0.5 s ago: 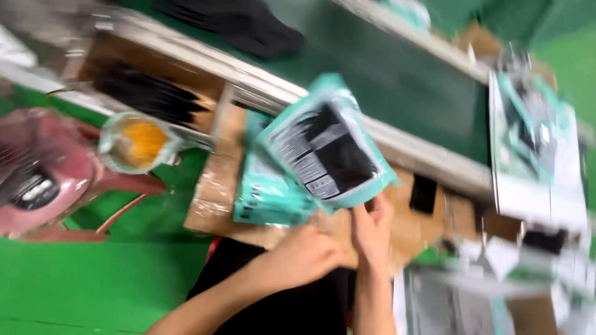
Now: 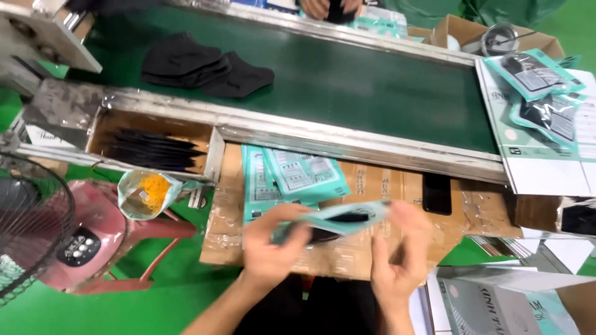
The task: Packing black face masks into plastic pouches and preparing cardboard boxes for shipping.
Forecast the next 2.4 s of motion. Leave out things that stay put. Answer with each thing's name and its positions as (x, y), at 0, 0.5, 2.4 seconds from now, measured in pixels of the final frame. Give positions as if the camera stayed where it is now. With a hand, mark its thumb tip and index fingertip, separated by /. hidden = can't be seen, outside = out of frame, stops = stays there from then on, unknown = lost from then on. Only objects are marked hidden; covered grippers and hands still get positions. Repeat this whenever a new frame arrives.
teal plastic pouch with black masks: (333, 222) (357, 265) hidden
left hand: (308, 225)/(307, 217) (321, 238)/(321, 233) (284, 107)/(282, 69)
right hand: (368, 228)/(377, 216) (398, 235)/(400, 233) unknown

